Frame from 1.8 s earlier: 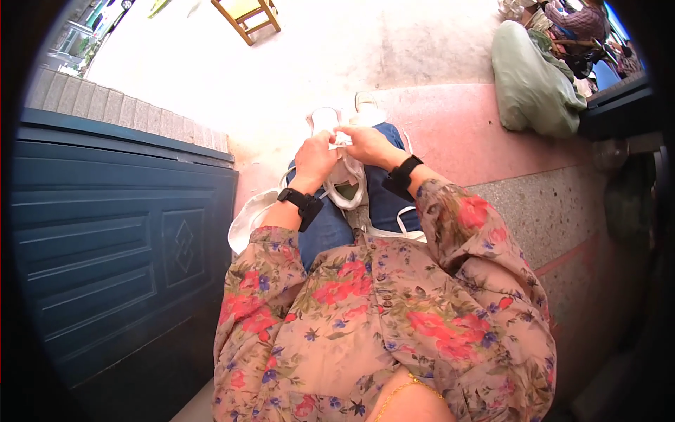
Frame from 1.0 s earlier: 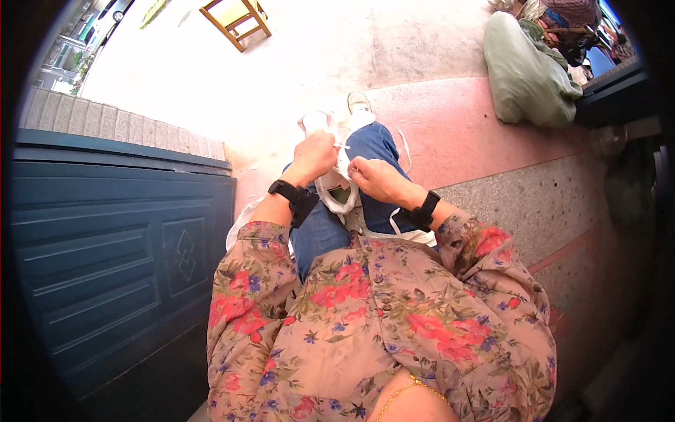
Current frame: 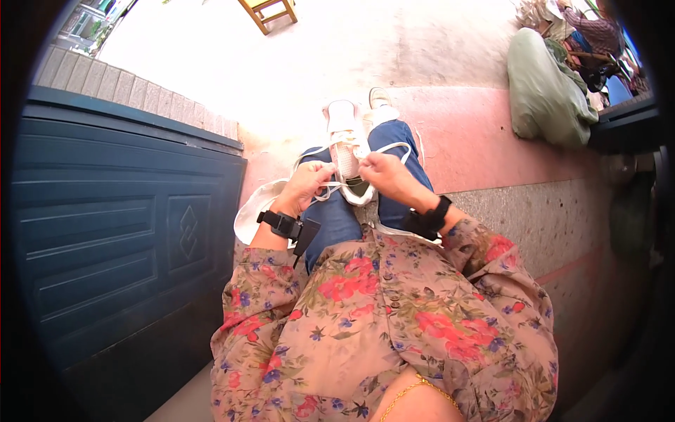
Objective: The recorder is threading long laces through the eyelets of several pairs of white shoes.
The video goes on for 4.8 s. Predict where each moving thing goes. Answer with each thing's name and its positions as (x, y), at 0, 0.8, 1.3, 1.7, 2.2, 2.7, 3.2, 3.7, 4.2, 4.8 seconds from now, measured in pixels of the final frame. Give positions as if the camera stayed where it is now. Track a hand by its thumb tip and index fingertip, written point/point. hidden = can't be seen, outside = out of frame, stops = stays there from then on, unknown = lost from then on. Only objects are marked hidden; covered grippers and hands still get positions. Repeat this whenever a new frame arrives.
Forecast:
white sneaker: (348, 153) (349, 156) (349, 156) (348, 150) (356, 153) (359, 154) (362, 156) (358, 159) stops
long white shoelace: (348, 148) (337, 151) (339, 151) (331, 144) (332, 157) (391, 139) (471, 149) (421, 177) (309, 159) (350, 155)
left hand: (332, 162)/(334, 172) (326, 153)/(324, 153) (334, 147)/(328, 150) (324, 143)/(323, 142) (305, 137)/(307, 134) (318, 139)/(324, 137) (345, 153)/(347, 149) (339, 126)/(339, 141) (191, 141)/(193, 145) (341, 160)/(343, 161)
right hand: (364, 165)/(365, 166) (346, 153)/(340, 148) (346, 156)/(339, 153) (341, 151)/(342, 151) (362, 154)/(363, 153) (541, 99)/(545, 115) (627, 151)/(622, 163) (542, 67)/(528, 60) (365, 169)/(366, 175) (356, 181)/(357, 182)

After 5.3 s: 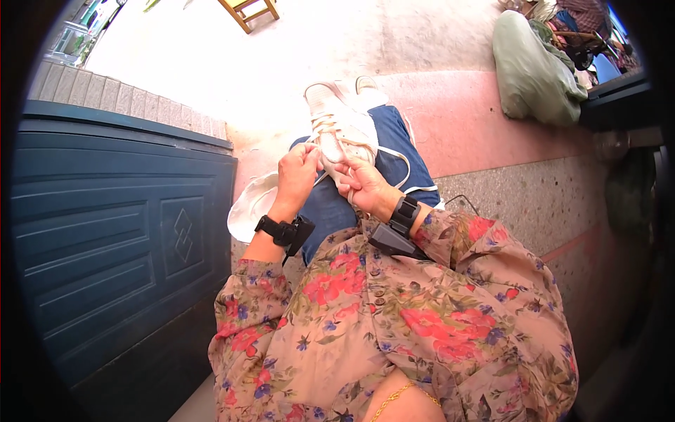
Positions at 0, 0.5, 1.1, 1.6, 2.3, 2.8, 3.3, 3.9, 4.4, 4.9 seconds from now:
long white shoelace: (329, 135) (328, 134) (330, 134) (329, 133) (330, 134) (329, 132) (333, 134) (344, 138) (343, 140) (361, 144)
left hand: (316, 150)/(319, 151) (317, 146)/(316, 148) (318, 143)/(317, 149) (325, 143)/(328, 148) (325, 145)/(328, 148) (326, 140)/(325, 147) (333, 141)/(331, 146) (345, 146)/(344, 149) (337, 143)/(334, 138) (352, 144)/(348, 141)
right hand: (344, 153)/(339, 158) (339, 161)/(336, 164) (336, 166)/(334, 177) (341, 165)/(336, 169) (342, 166)/(337, 169) (343, 170)/(336, 177) (337, 163)/(353, 157) (354, 142)/(354, 141) (350, 141)/(350, 147) (362, 117)/(364, 118)

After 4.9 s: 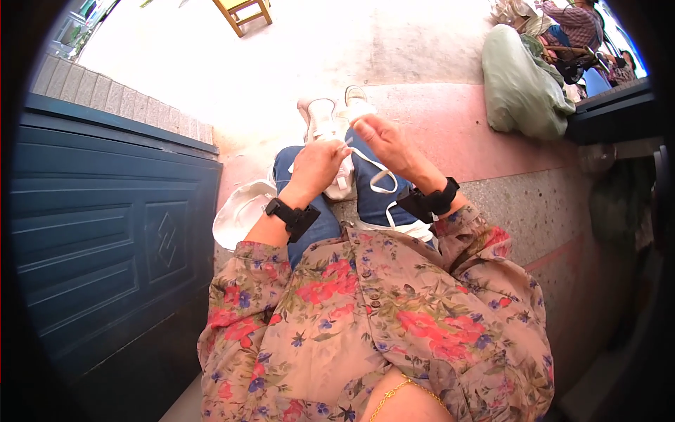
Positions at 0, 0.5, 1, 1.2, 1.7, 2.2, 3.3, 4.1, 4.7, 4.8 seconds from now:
long white shoelace: (356, 153) (337, 158) (339, 160) (339, 161) (339, 159) (323, 147) (314, 159) (325, 150) stops
left hand: (348, 153)/(343, 150) (335, 178)/(331, 178) (344, 184)/(339, 183) (346, 184)/(342, 181) (357, 186)/(353, 186) (307, 153)/(310, 150) (159, 228)/(161, 227) (283, 157)/(277, 157) (272, 163)/(271, 162) (279, 169)/(266, 162)
right hand: (361, 126)/(360, 127) (349, 156)/(343, 149) (350, 154)/(349, 152) (346, 153)/(343, 151) (342, 155)/(340, 161) (339, 152)/(336, 145) (480, 164)/(482, 168) (371, 155)/(368, 151) (401, 139)/(402, 136) (404, 150)/(415, 136)

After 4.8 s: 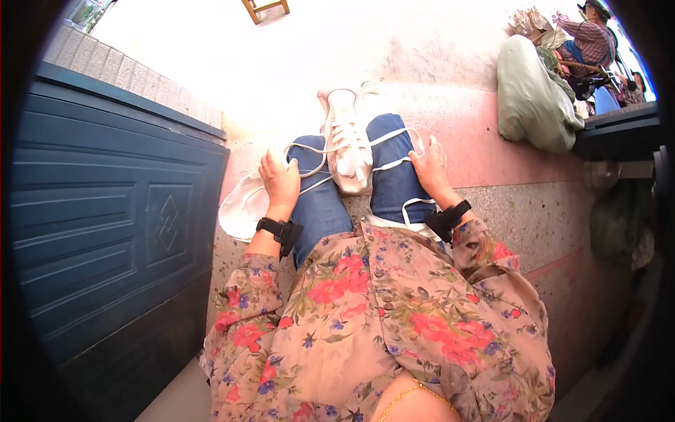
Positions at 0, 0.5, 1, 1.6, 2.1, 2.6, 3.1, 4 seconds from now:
long white shoelace: (343, 146) (347, 145) (352, 138) (348, 132) (335, 139) (347, 129) (361, 123) (330, 144)
left hand: (290, 160)/(277, 152) (307, 163)/(309, 164) (356, 155)/(358, 156) (356, 149)/(361, 146) (321, 148)/(326, 151) (341, 127)/(344, 133) (361, 119)/(355, 120) (323, 152)/(324, 158)
right hand: (418, 151)/(430, 138) (385, 169)/(385, 168) (374, 147)/(375, 146) (366, 144)/(369, 142) (370, 150)/(372, 148) (370, 149)/(366, 139) (371, 155)/(367, 148) (344, 155)/(339, 155)

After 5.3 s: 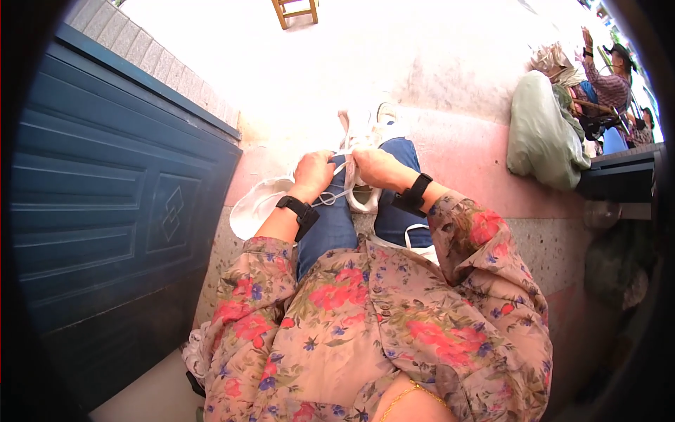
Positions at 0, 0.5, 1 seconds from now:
long white shoelace: (342, 156) (423, 149) (419, 144)
left hand: (332, 160)/(330, 152) (340, 155)/(337, 157) (393, 173)/(392, 173)
right hand: (361, 164)/(362, 162) (547, 131)/(549, 132) (507, 121)/(488, 122)

